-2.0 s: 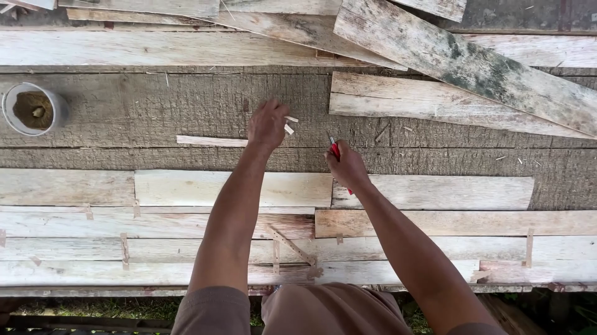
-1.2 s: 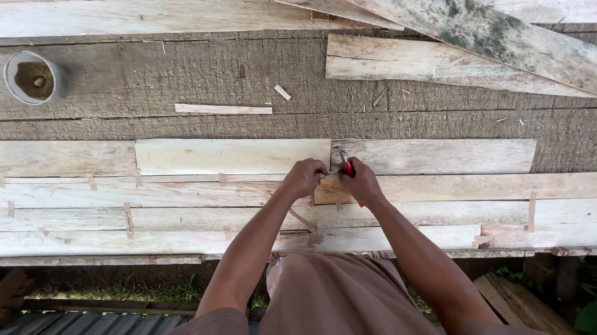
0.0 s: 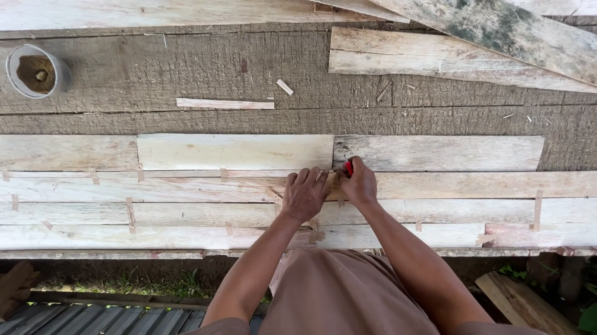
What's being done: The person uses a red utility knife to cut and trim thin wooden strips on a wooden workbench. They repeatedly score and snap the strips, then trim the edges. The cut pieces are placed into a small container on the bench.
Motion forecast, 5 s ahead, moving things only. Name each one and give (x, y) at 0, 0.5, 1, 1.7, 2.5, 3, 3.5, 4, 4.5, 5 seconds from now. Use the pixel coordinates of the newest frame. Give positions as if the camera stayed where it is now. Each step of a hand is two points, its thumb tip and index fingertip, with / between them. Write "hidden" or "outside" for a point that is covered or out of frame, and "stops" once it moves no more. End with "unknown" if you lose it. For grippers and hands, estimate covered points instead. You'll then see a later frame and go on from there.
left hand: (329, 187)/(326, 172) (331, 195)/(326, 171) (331, 182)/(331, 169) (333, 173)/(335, 171) (313, 191)/(313, 175) (330, 204)/(323, 181) (331, 204)/(321, 178) (336, 205)/(327, 176) (329, 204)/(325, 175) (316, 201)/(311, 173)

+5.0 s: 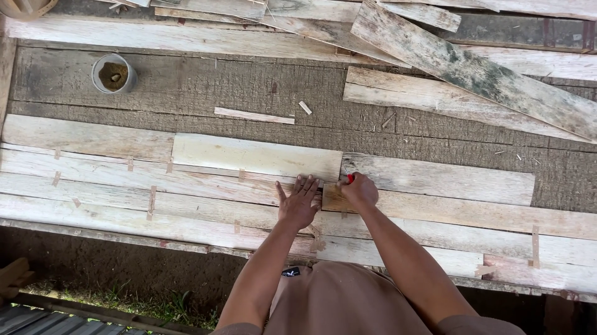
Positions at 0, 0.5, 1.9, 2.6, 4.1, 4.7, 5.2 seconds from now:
red utility knife: (351, 179) (351, 179) (322, 190) (349, 194) (297, 208) (313, 207) (305, 205)
left hand: (319, 206)/(318, 181) (318, 208)/(317, 182) (283, 209)/(292, 186) (269, 171)/(276, 159) (294, 200)/(301, 187) (289, 193)/(299, 191) (291, 201)/(300, 190)
right hand: (343, 185)/(346, 184) (343, 185)/(347, 185) (308, 193)/(320, 195) (339, 182)/(344, 186) (291, 210)/(297, 215) (304, 209)/(310, 216) (300, 206)/(304, 212)

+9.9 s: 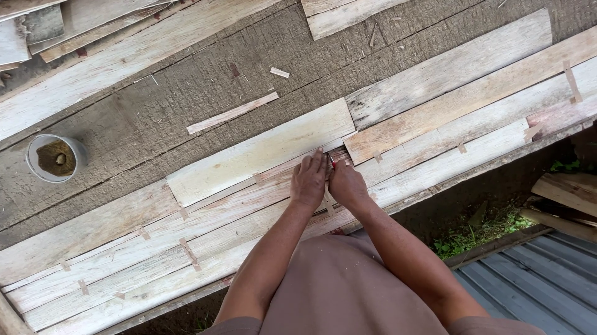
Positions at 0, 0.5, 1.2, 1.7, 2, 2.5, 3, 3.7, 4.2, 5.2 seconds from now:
red utility knife: (333, 165) (333, 163) (333, 164) (335, 169) (335, 171) (340, 163) (343, 155) (354, 150) (355, 153) (353, 159)
right hand: (332, 171)/(338, 174) (333, 169)/(338, 173) (334, 172)/(339, 177) (335, 174)/(341, 180) (334, 178)/(341, 183) (347, 167)/(349, 164) (350, 159)/(355, 153) (360, 153)/(366, 144) (368, 157)/(376, 150) (353, 163)/(345, 156)

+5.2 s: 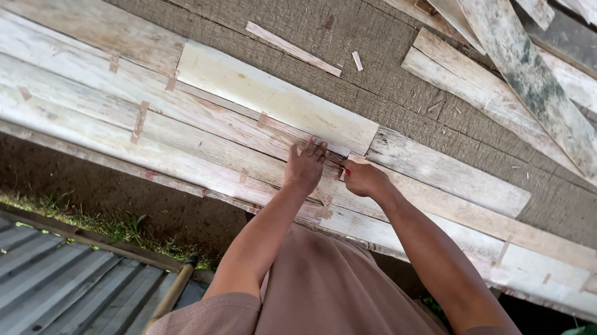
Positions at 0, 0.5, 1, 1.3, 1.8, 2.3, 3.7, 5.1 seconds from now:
red utility knife: (346, 171) (342, 166) (363, 138) (346, 202) (319, 201) (317, 200) (320, 191) (312, 191)
left hand: (313, 169)/(327, 154) (309, 166)/(324, 153) (309, 163)/(323, 152) (331, 165)/(336, 160) (328, 166)/(329, 162) (330, 165)/(331, 161) (340, 156)/(338, 155) (309, 161)/(311, 158)
right hand: (346, 173)/(341, 164) (345, 171)/(343, 158) (358, 141)/(364, 121) (353, 174)/(349, 176) (335, 181)/(329, 176) (333, 181)/(329, 175) (334, 172)/(318, 176) (330, 172)/(319, 173)

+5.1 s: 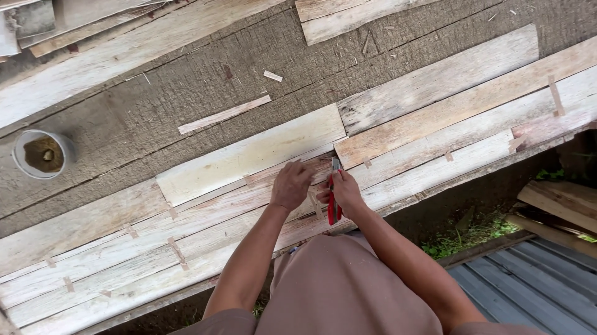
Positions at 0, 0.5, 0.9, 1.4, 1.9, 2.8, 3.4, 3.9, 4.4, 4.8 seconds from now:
red utility knife: (334, 197) (329, 194) (325, 193) (321, 195) (316, 194) (311, 197) (332, 197) stops
left hand: (311, 177)/(312, 174) (308, 178)/(308, 178) (307, 182)/(309, 181) (307, 181)/(305, 183) (308, 182)/(302, 184) (307, 182)/(303, 183) (306, 180)/(313, 165) (310, 183)/(320, 159) stops
right hand: (335, 172)/(327, 179) (330, 170)/(327, 171) (325, 170)/(326, 170) (323, 172)/(321, 173) (320, 171)/(317, 172) (314, 173)/(313, 174) (329, 169)/(323, 174) (328, 168)/(321, 176) stops

